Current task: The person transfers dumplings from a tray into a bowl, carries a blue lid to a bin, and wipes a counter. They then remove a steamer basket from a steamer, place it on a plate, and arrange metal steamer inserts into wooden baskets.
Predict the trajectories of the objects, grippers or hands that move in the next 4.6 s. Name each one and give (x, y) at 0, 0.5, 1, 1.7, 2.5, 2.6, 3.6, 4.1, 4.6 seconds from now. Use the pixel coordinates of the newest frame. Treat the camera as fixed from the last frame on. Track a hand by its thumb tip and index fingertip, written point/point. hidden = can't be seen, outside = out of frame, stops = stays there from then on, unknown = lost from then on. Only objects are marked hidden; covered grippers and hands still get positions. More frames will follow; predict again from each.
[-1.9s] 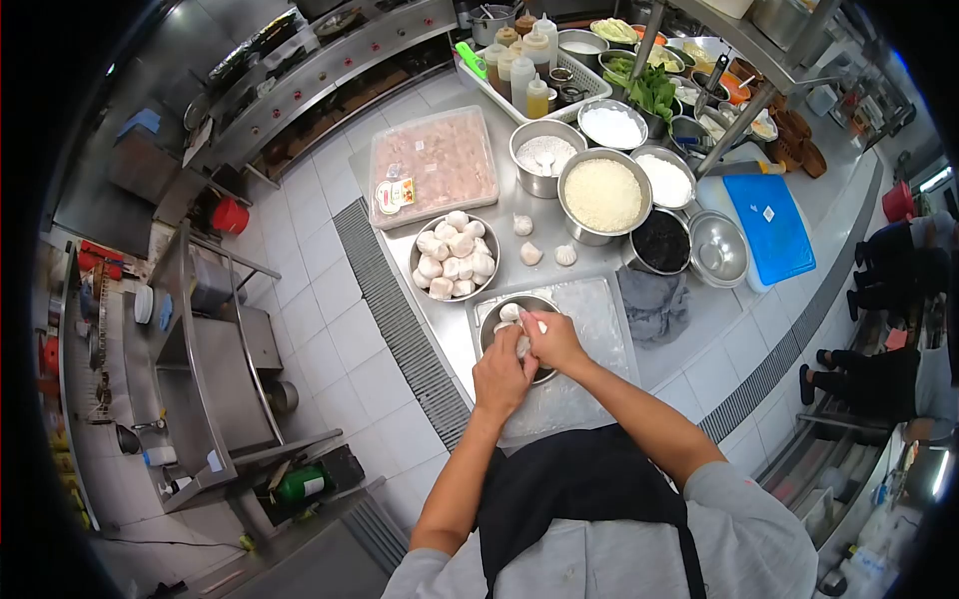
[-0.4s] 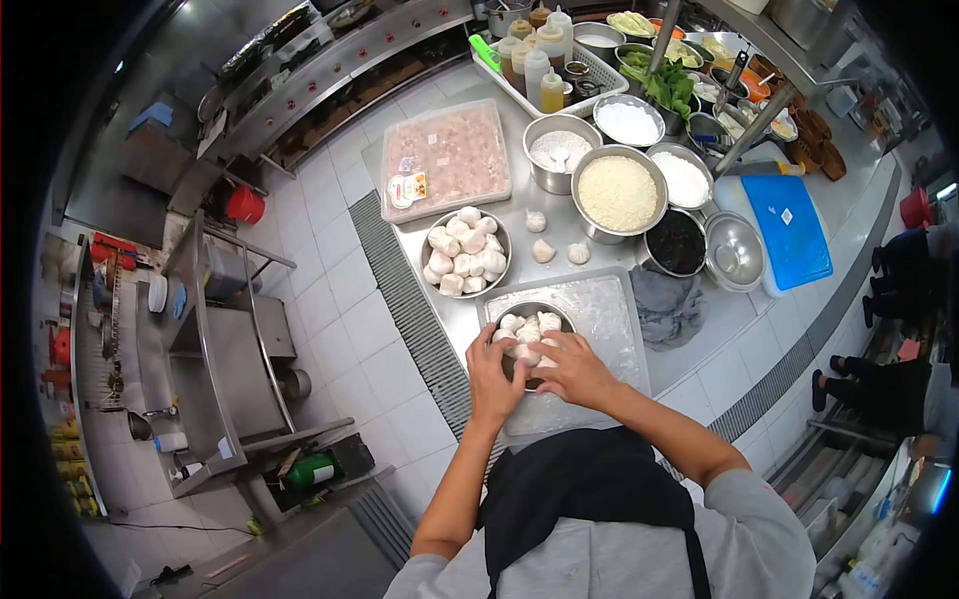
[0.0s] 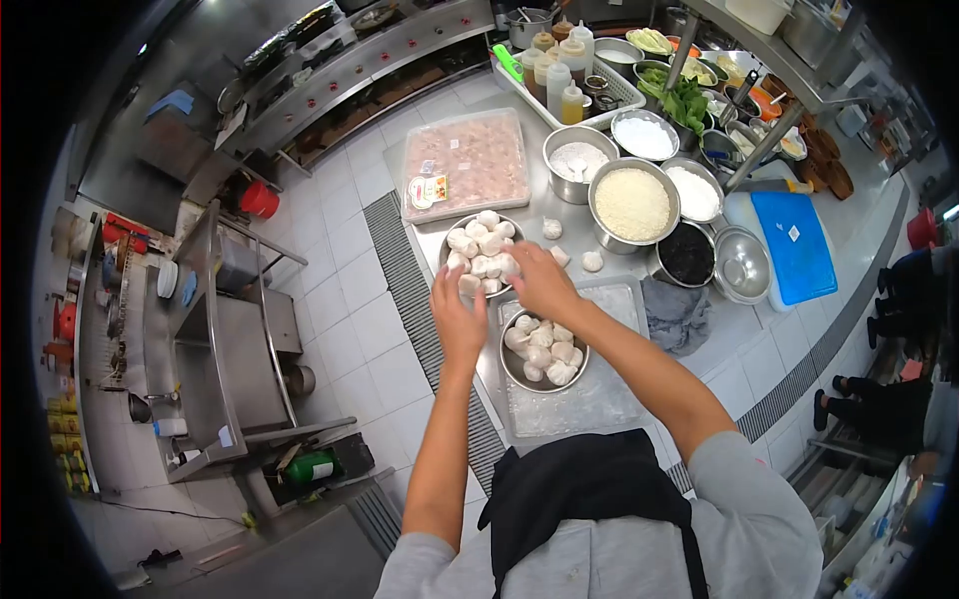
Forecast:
white raw dumpling: (551, 229) (551, 229) (551, 229) (551, 229) (551, 229) (551, 229) (561, 245) (542, 317) hidden
left hand: (481, 287)/(461, 262) (476, 251)/(461, 232) (536, 375)/(527, 352) (537, 379)/(540, 352) (552, 388)/(535, 346) (551, 390)/(533, 347) (519, 371)/(498, 334) (464, 255)/(458, 238) (466, 258)/(453, 244)
right hand: (512, 274)/(505, 244) (495, 253)/(487, 231) (497, 259)/(496, 239) (550, 324)/(546, 317) (547, 262)/(555, 222) (544, 264)/(546, 226) (565, 255)/(555, 233) (543, 348)/(532, 321) (550, 355)/(536, 334)

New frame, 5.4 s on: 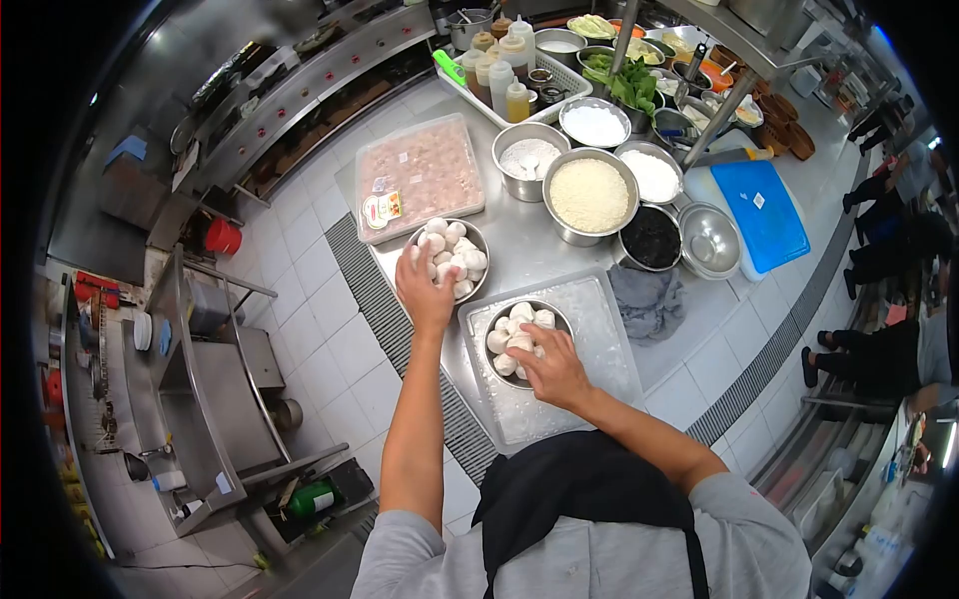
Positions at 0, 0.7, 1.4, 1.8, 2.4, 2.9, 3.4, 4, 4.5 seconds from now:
small steel bowl of dumplings: (527, 341) (527, 341) (527, 341) (527, 341) (527, 341) (527, 335) (519, 282) (532, 280) (532, 280)
clear plastic tray: (554, 362) (554, 362) (554, 362) (554, 362) (554, 362) (578, 376) (583, 383) (539, 392) (552, 443)
blue plastic lid: (760, 214) (760, 214) (760, 214) (760, 214) (760, 214) (760, 214) (760, 214) (794, 253) (773, 398)
left hand: (452, 262)/(426, 241) (558, 354)/(540, 309) (554, 370)/(550, 321) (463, 389)/(443, 371) (515, 382)/(510, 377) (524, 360)/(515, 354) (508, 307)/(503, 304) (481, 434)/(463, 428) (469, 452)/(461, 430)
right hand: (528, 363)/(512, 347) (551, 367)/(549, 344) (592, 336)/(587, 325) (684, 337)/(685, 325) (727, 296)/(722, 287) (648, 384)/(646, 357) (751, 294)/(750, 292) (811, 295)/(804, 292) (815, 432)/(808, 421)

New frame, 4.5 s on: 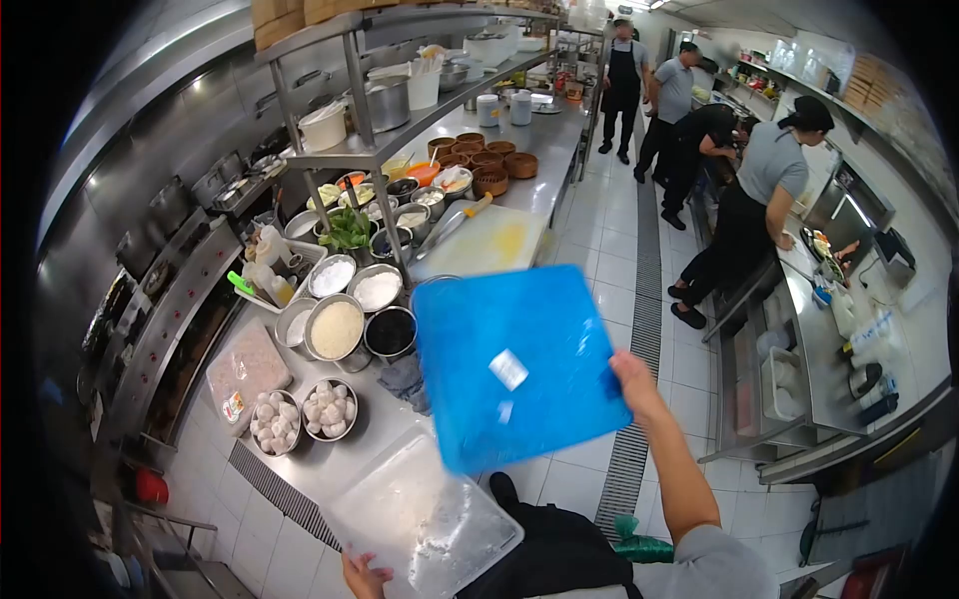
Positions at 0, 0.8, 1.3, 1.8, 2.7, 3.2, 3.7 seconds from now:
clear plastic tray: (420, 521) (606, 476) (651, 440) hidden hidden hidden (732, 570)
blue plastic lid: (518, 367) (643, 415) (731, 421) (765, 458) (746, 464) (753, 501) (794, 591)
left hand: (354, 553)/(344, 541) (578, 396)/(586, 390) (697, 378)/(697, 380) (754, 412)/(757, 406) (750, 420)/(749, 425) (758, 450)/(747, 463) (792, 547)/(782, 555)
right hand: (611, 355)/(600, 354) (694, 437)/(704, 412) (753, 465)/(757, 460) (748, 516)/(744, 520) (722, 509)/(709, 518) (720, 537)/(708, 550) outside

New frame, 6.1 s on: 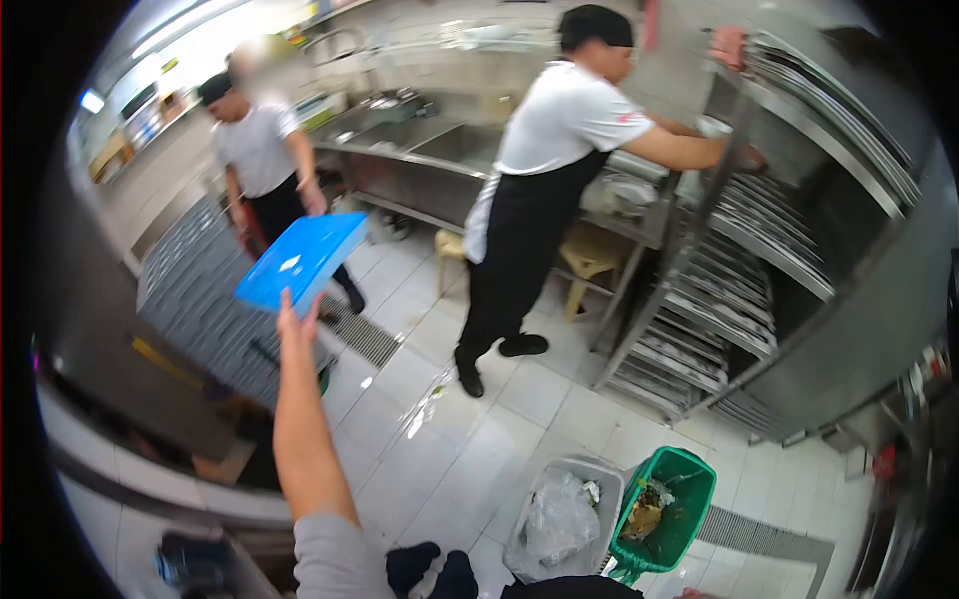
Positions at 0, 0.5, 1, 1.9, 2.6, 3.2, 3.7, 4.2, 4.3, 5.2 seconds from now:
small blue cloth: hidden hidden hidden (907, 407) (907, 407) (907, 407) (907, 407) (902, 405) (905, 407) (906, 440)

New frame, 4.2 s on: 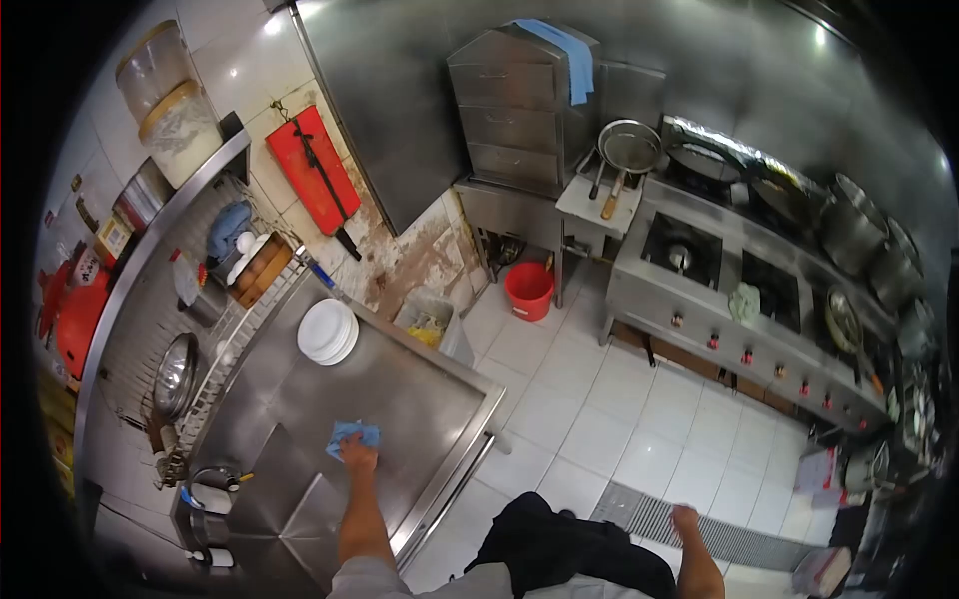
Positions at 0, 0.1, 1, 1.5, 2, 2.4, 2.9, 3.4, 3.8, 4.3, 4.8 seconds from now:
small blue cloth: (352, 439) (360, 425) (442, 447) (441, 461) (441, 461) (443, 421) stops
steel steamer drawer: (506, 127) (506, 127) (506, 127) (481, 149) (464, 159) stops
metal tongs: hidden hidden (317, 295) (317, 295) (317, 295) (317, 295) (311, 296) (303, 260) (463, 186) (534, 130) (519, 133)
left hand: (373, 444)/(361, 429) (380, 428)/(369, 414) (463, 446)/(455, 447) (452, 451)/(437, 464) (448, 454)/(443, 455) (419, 405)/(399, 405) (312, 288)/(299, 300) (293, 256)/(285, 263) (449, 188)/(451, 180) (330, 336)/(332, 349) (327, 345)/(332, 364)
right hand: (670, 510)/(670, 516) (676, 420)/(673, 418) (500, 127)/(501, 116) (472, 159)/(472, 150) (450, 177)/(450, 161) (512, 132)/(500, 125) (516, 125)/(506, 114) (500, 150)/(492, 142) (468, 167)/(453, 188) (542, 123)/(537, 118) (526, 119)/(521, 118)

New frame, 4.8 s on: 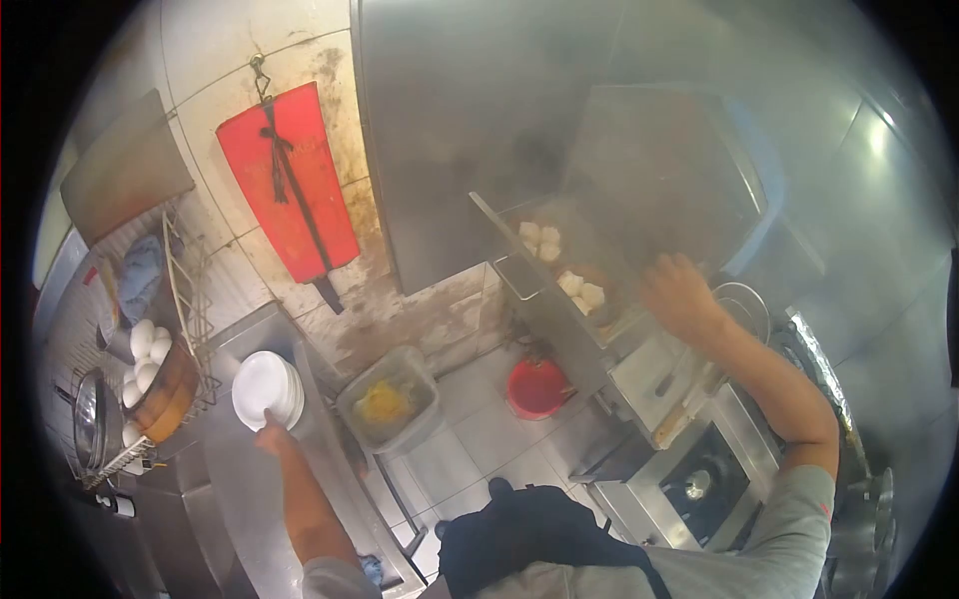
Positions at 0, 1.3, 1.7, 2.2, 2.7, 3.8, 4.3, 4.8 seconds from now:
steel steamer drawer: (536, 277) (536, 277) (531, 277) (545, 273) (612, 235) hidden hidden hidden
metal tongs: (632, 307) (395, 438) (523, 338) (521, 305) (595, 257) hidden hidden hidden
round white plate: (262, 389) (388, 448) (346, 471) (353, 484) (365, 532) outside hidden hidden
bamboo steamer basket with three dumplings: (584, 295) (353, 451) (349, 453) (332, 488) (342, 549) outside outside hidden
left hand: (266, 402)/(267, 418) (342, 472)/(337, 451) (309, 507)/(302, 484) (330, 528)/(318, 506) (361, 571)/(354, 554) outside unknown
right hand: (657, 299)/(652, 290) (422, 420)/(396, 404) (514, 328)/(508, 336) (516, 305)/(512, 314) (593, 249)/(587, 256) (160, 325)/(169, 308) (103, 388)/(107, 391) unknown

